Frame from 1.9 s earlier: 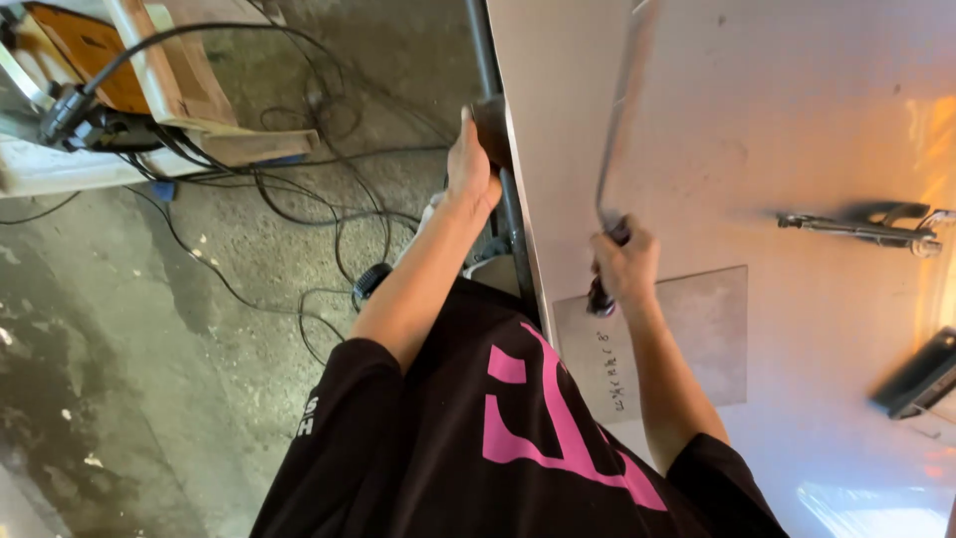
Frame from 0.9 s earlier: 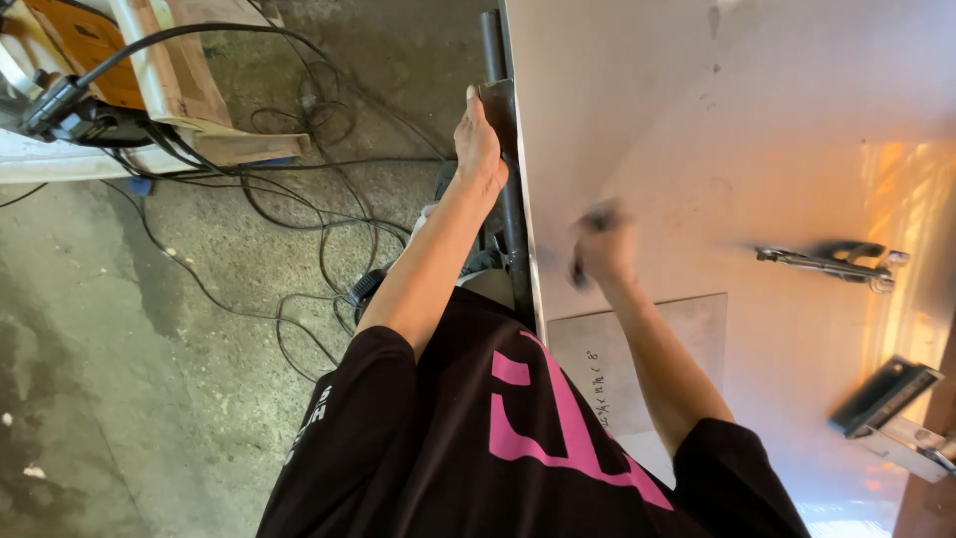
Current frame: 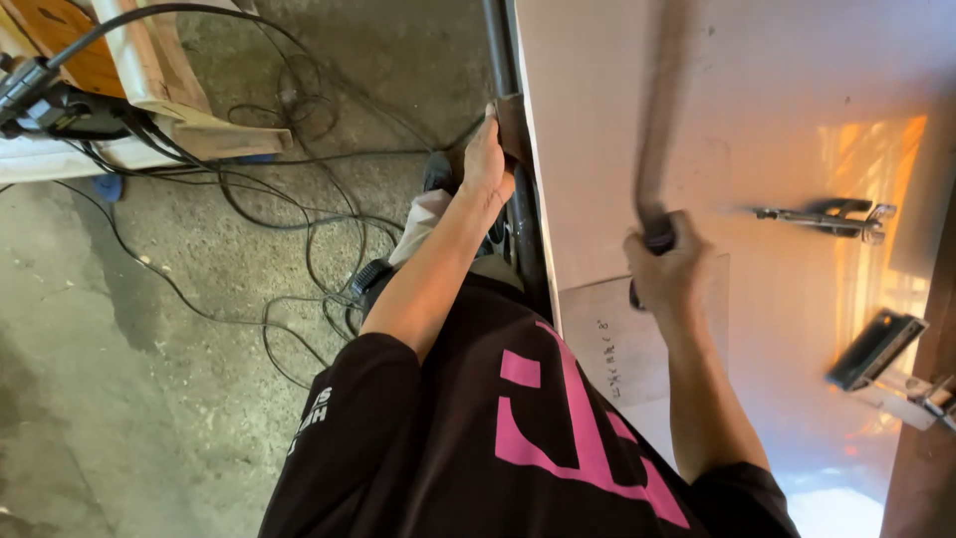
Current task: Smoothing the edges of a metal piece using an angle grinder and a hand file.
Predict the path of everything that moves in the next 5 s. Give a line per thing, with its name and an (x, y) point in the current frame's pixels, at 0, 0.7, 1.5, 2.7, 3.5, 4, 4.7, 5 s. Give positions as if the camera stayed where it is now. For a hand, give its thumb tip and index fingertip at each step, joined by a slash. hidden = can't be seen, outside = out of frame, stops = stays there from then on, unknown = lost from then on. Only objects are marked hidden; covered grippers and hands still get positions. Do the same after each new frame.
long flat metal file with dark handle: (653, 157) (583, 205) (615, 219) (580, 263) (573, 316) (577, 326) (600, 307) (559, 292)
dark metal block: (511, 129) (522, 128) (509, 164) (520, 208) (522, 241) (527, 263) (527, 249) (523, 224)
left hand: (488, 99)/(515, 97) (546, 131)/(530, 130) (484, 136)/(511, 136) (500, 187)/(526, 183) (507, 222)/(533, 223) (513, 253)/(538, 253) (511, 235)/(534, 230) (510, 202)/(539, 202)
right hand: (630, 225)/(645, 232) (561, 272)/(563, 276) (595, 270)/(608, 270) (592, 331)/(606, 326) (596, 382)/(609, 375) (591, 388)/(604, 392) (591, 383)/(603, 390) (564, 345)/(575, 355)

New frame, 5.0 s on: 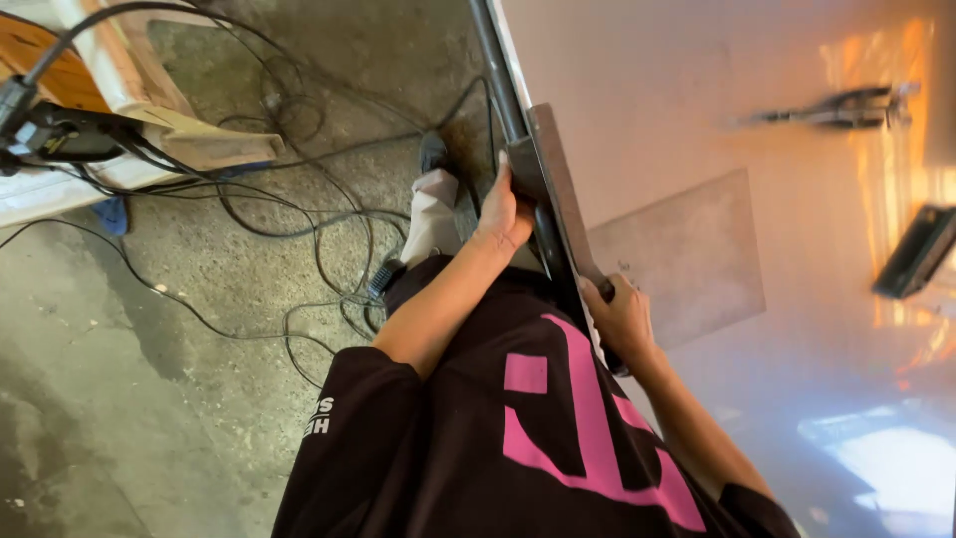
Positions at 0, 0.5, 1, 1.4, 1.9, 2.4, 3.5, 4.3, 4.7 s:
long flat metal file with dark handle: (572, 232) (574, 186) (563, 98) outside outside (515, 17) outside outside outside
dark metal block: (523, 169) (505, 130) (473, 9) outside outside outside outside outside outside
left hand: (506, 147)/(536, 142) (485, 104)/(516, 96) outside outside outside outside outside outside outside
right hand: (585, 285)/(599, 294) (578, 239)/(591, 247) (574, 166)/(585, 177) (630, 51)/(629, 76) (598, 49)/(596, 71) (538, 73)/(548, 105) outside/(566, 26) outside (523, 3)/(535, 22)

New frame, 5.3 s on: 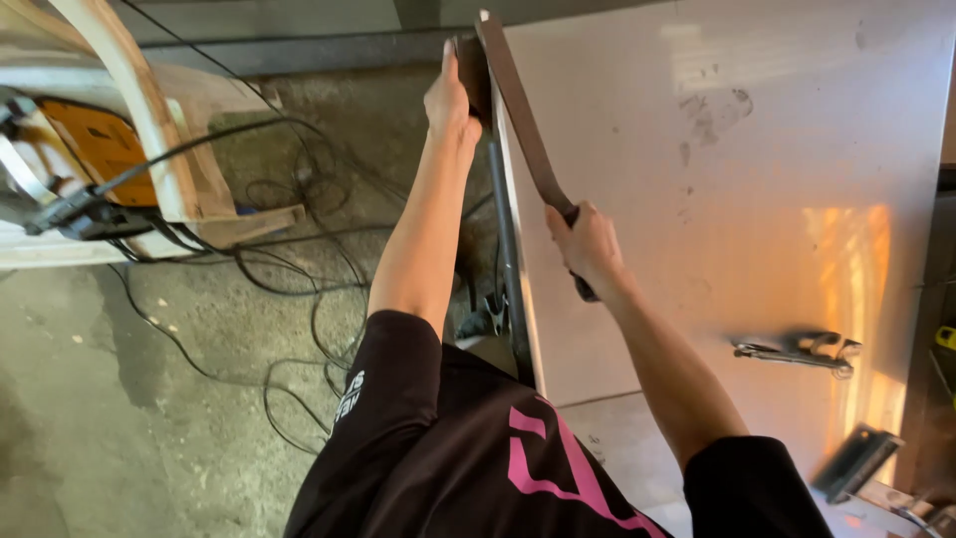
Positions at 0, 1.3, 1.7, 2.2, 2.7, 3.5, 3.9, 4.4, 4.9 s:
long flat metal file with dark handle: (539, 164) (583, 142) (560, 186) (570, 236) (537, 266) (563, 227) (607, 229) (610, 240) (612, 269)
dark metal block: (474, 73) (487, 69) (496, 99) (501, 125) (479, 114) (491, 145) (494, 147) (493, 150) (502, 191)
left hand: (452, 46)/(477, 59) (459, 40)/(481, 39) (464, 63)/(489, 63) (484, 89)/(490, 106) (506, 105)/(498, 111) (467, 136)/(491, 125) (468, 144)/(491, 133) (471, 146)/(497, 139) (480, 182)/(504, 176)
right hand: (553, 201)/(568, 220) (584, 187)/(595, 194) (569, 230)/(584, 244) (555, 283)/(578, 295) (521, 312)/(549, 311) (568, 283)/(582, 284) (581, 292)/(598, 301) (583, 299)/(594, 303) (584, 335)/(595, 336)

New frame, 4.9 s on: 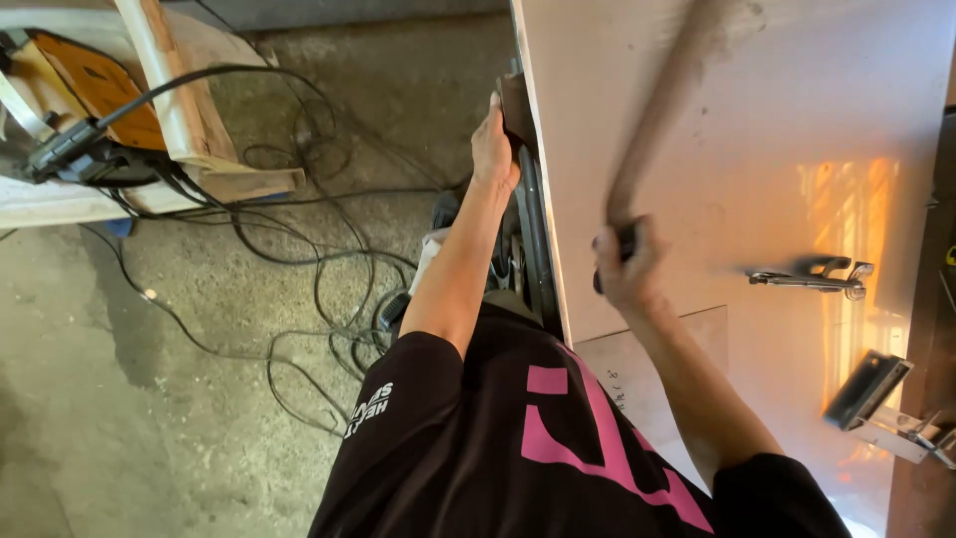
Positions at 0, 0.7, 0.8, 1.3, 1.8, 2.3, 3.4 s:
long flat metal file with dark handle: (639, 149) (575, 233) (603, 210) (607, 262) (583, 298) (610, 289) (562, 251)
dark metal block: (515, 109) (523, 165) (527, 172) (531, 209) (534, 217) (536, 217) (523, 152)
left hand: (493, 98)/(517, 93) (502, 148)/(524, 145) (506, 152)/(530, 150) (514, 189)/(537, 186) (521, 202)/(544, 200) (520, 191)/(544, 202) (503, 123)/(532, 133)
right hand: (613, 220)/(622, 227) (579, 301)/(593, 312) (594, 282)/(607, 293) (595, 335)/(607, 343) (576, 352)/(586, 359) (581, 349)/(596, 360) (557, 288)/(573, 307)

